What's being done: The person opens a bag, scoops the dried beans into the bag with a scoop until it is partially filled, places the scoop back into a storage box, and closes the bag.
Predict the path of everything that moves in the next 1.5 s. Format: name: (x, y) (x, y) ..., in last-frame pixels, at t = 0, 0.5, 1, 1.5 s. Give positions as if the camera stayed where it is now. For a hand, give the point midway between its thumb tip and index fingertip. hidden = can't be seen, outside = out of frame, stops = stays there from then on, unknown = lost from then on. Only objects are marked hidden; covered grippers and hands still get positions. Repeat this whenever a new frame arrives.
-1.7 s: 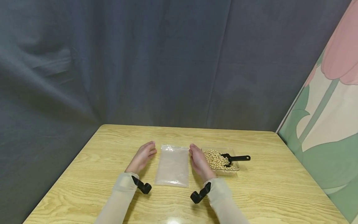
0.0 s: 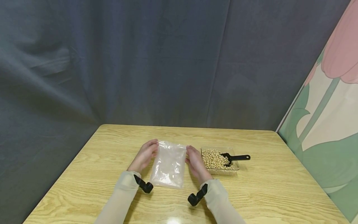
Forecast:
left hand: (161, 143) (162, 142) (167, 140) (173, 139)

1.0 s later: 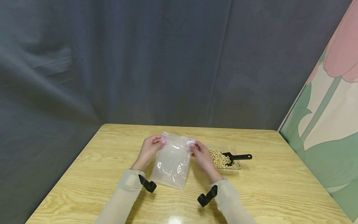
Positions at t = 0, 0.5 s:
right hand: (194, 144) (198, 150)

